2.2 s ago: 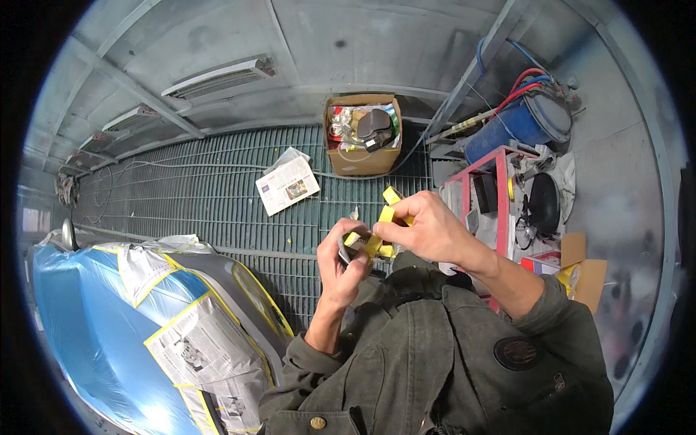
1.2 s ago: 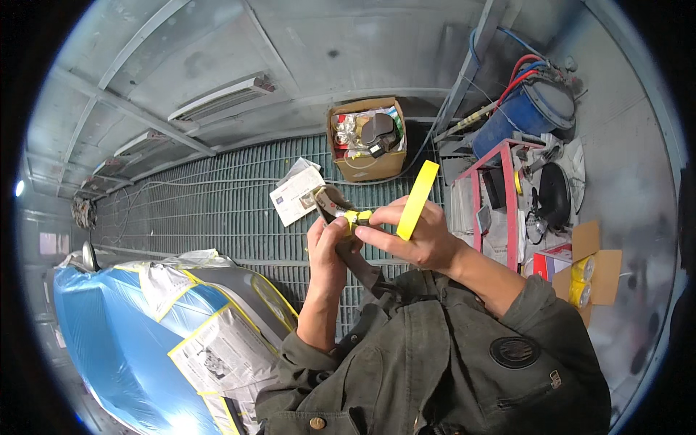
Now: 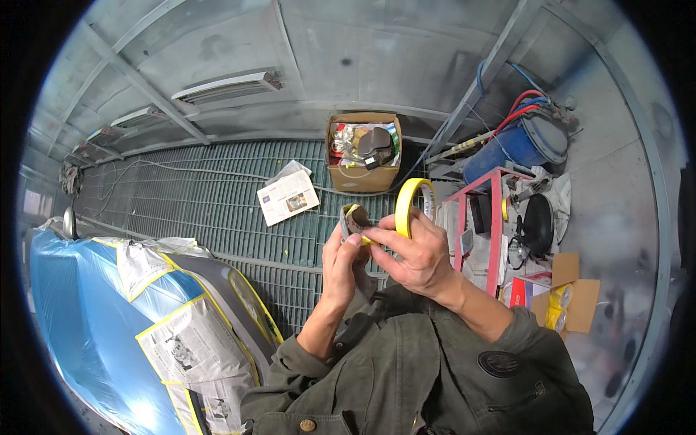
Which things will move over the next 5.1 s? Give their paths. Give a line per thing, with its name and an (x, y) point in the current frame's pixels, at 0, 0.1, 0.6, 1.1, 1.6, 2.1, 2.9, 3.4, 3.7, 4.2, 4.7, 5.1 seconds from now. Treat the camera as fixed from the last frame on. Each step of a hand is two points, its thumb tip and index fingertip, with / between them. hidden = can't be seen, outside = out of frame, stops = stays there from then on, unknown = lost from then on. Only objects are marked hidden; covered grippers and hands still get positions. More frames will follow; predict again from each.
gray car door handle: (355, 241) (357, 242) (369, 243) (368, 237) (368, 233) (362, 216) (373, 221) (378, 225) (383, 232) (390, 257) stops
yellow masking tape roll: (415, 208) (414, 205) (437, 178) (433, 177) (429, 183) (431, 200) (397, 231) (415, 219) (430, 210) (461, 190) (446, 191) (439, 194)
left hand: (354, 234)/(363, 222) (357, 236)/(365, 220) (370, 239)/(371, 219) (369, 234)/(372, 217) (368, 228)/(376, 213) (378, 212)/(364, 186) (356, 191)/(355, 185) (357, 208)/(349, 182) (390, 253)/(384, 229) (393, 275)/(383, 232) (394, 277)/(386, 247) (395, 275)/(387, 251)
right hand: (375, 248)/(374, 230) (376, 247)/(376, 230) (385, 226)/(388, 211) (387, 218)/(394, 208) (385, 216)/(392, 208) (388, 240)/(396, 201) (379, 277)/(389, 272) (378, 280)/(381, 272) (382, 292)/(376, 264) (429, 279)/(431, 246) (443, 265)/(442, 251) (440, 258)/(444, 250)

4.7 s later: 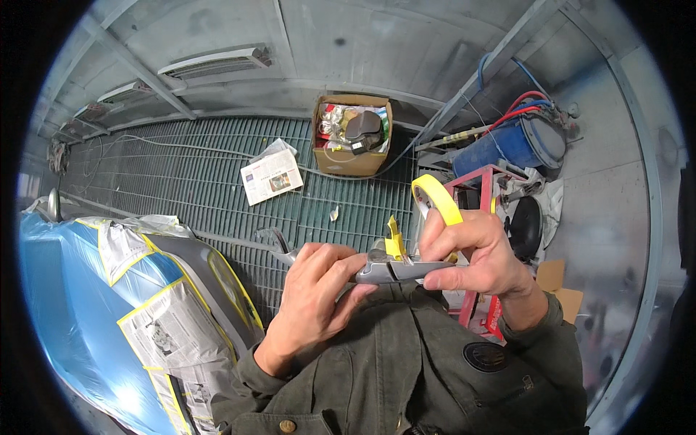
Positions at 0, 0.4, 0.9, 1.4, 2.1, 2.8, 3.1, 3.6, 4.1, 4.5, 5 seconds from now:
gray car door handle: (372, 271) (369, 267) (369, 269) (365, 257) (374, 258) (371, 257) (361, 262) (358, 251) (368, 244) (364, 253) (370, 246)
yellow masking tape roll: (436, 203) (428, 205) (416, 221) (406, 215) (409, 215) (431, 200) (445, 186) (442, 184) (433, 196) (435, 191) (419, 196)
left hand: (371, 288)/(365, 257) (372, 286)/(365, 260) (370, 286)/(363, 263) (366, 274)/(358, 258) (367, 271)/(368, 268) (361, 258)/(370, 261) (348, 254)/(362, 262) (354, 241)/(363, 247) (355, 237)/(365, 244) (354, 245)/(376, 249) (383, 264)/(376, 254)
right hand: (425, 286)/(425, 270) (422, 277)/(427, 267) (415, 263)/(418, 263) (396, 237)/(396, 242) (401, 254)/(384, 234) (421, 231)/(402, 201) (417, 228)/(414, 211) (396, 223)/(408, 214) (393, 227)/(402, 221) (410, 220)/(398, 205) (402, 235)/(385, 218)

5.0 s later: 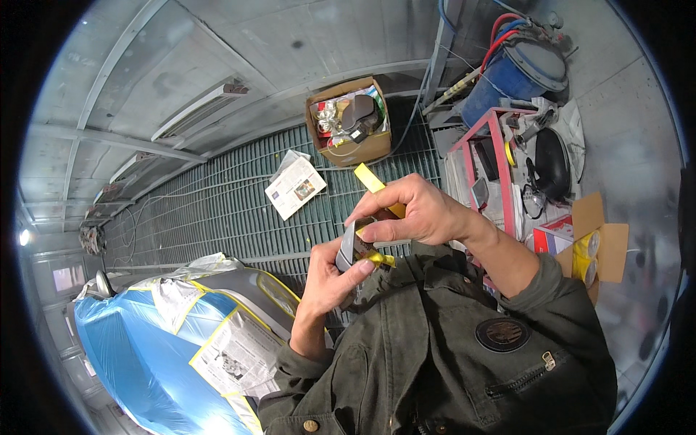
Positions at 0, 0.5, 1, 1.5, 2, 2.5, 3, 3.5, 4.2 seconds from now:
gray car door handle: (348, 252) (349, 247) (353, 244) (353, 239) (363, 242) (364, 250) (360, 248) (312, 248) (324, 255)
yellow masking tape roll: (377, 189) (383, 187) (390, 180) (428, 160) (412, 213) (406, 219) (406, 216) (407, 175) (387, 185)
left hand: (368, 264)/(368, 253) (360, 250)/(364, 246) (365, 249)/(368, 244) (388, 256)/(355, 214) (389, 252)/(359, 213) (386, 260)/(361, 222) (382, 257)/(356, 220) (316, 257)/(325, 209) (320, 256)/(329, 219)
right hand: (366, 238)/(352, 222) (361, 240)/(354, 221) (362, 231)/(360, 220) (390, 195)/(388, 191) (398, 215)/(394, 229) (399, 215)/(395, 233) (393, 216)/(390, 232) (366, 215)/(360, 202) (355, 253)/(338, 237)

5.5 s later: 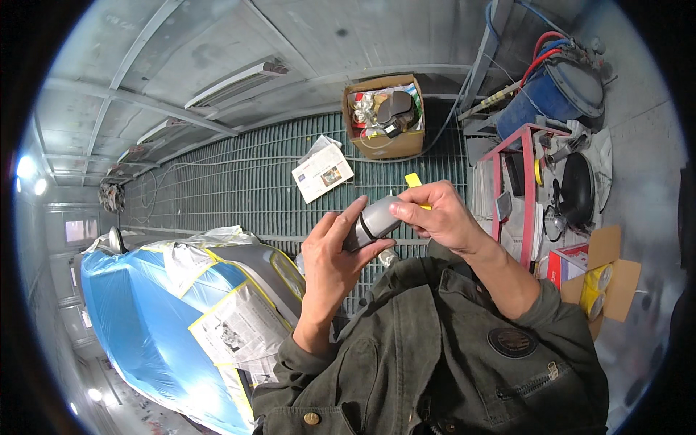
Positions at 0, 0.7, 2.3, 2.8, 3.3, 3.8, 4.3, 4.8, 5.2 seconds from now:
gray car door handle: (360, 232) (362, 227) (319, 215) (339, 220) (325, 238) (355, 271) (328, 237) (339, 224) (338, 220)
yellow masking tape roll: (418, 190) (416, 188) (410, 185) (386, 153) (335, 175) (327, 212) (350, 175) (388, 213) (386, 211)
left hand: (389, 246)/(361, 197) (390, 240)/(363, 195) (281, 212)/(327, 172) (312, 230)/(363, 195) (325, 249)/(354, 230) (367, 290)/(364, 228) (347, 244)/(340, 213) (366, 230)/(344, 194) (370, 221)/(348, 197)
right hand: (393, 206)/(388, 217) (391, 206)/(391, 213) (387, 200)/(374, 180) (355, 178)/(355, 163) (317, 203)/(314, 195) (378, 233)/(369, 232) (330, 211)/(326, 185) (393, 227)/(387, 171) (379, 235)/(370, 181)

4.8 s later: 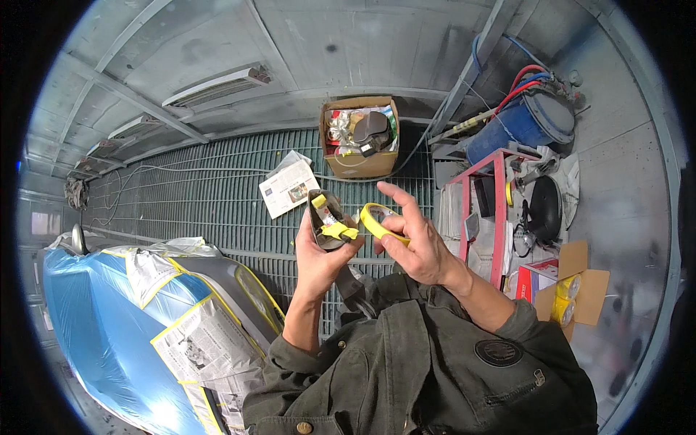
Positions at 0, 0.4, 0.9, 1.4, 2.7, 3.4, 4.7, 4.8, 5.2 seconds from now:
gray car door handle: (332, 234) (331, 229) (323, 224) (324, 221) (335, 227) (333, 228) (326, 218) stops
yellow masking tape roll: (385, 224) (382, 222) (378, 218) (377, 215) (405, 200) (376, 177) (369, 177) stops
left hand: (361, 240)/(337, 204) (364, 232)/(341, 207) (352, 228)/(334, 207) (355, 227)/(331, 195) (367, 235)/(333, 196) (363, 242)/(320, 191) (334, 224)/(319, 189) stops
right hand: (389, 237)/(386, 183) (372, 246)/(370, 191) (361, 243)/(355, 188) (367, 233)/(359, 190) (383, 213)/(387, 209) (353, 212)/(360, 203) (343, 210)/(348, 188) (343, 207)/(344, 187) (349, 203)/(351, 192)

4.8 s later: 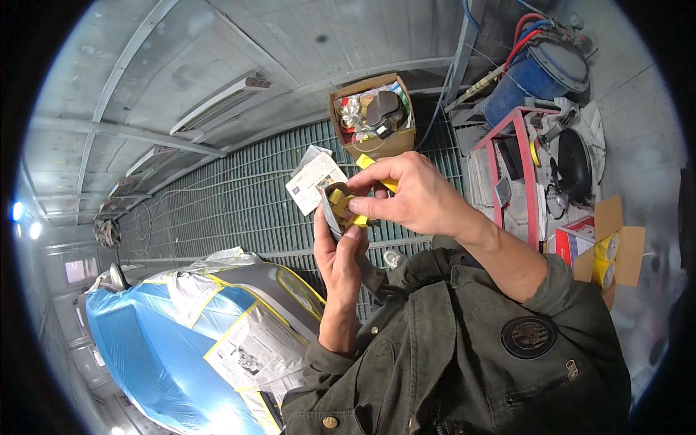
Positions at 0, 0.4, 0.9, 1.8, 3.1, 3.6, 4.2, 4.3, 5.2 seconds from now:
gray car door handle: (343, 221) (344, 223) (347, 224) (355, 227) (358, 227) (355, 223) (371, 222) (372, 225) (373, 228)
yellow masking tape roll: (376, 173) (377, 170) (390, 157) (378, 173) (409, 182) (427, 193) (422, 194) (416, 195) (417, 198)
left hand: (352, 227)/(332, 191) (352, 229)/(334, 194) (359, 228)/(341, 192) (362, 232)/(347, 194) (367, 231)/(346, 196) (365, 239)/(364, 224) (376, 244)/(352, 218) (377, 247)/(354, 221) (378, 249)/(360, 223)
right hand: (355, 209)/(355, 186) (361, 204)/(361, 191) (364, 191)/(364, 181) (359, 207)/(352, 191) (385, 214)/(388, 207) (406, 204)/(404, 202) (396, 177)/(397, 180) (395, 181)/(394, 185) (396, 191)/(394, 198)

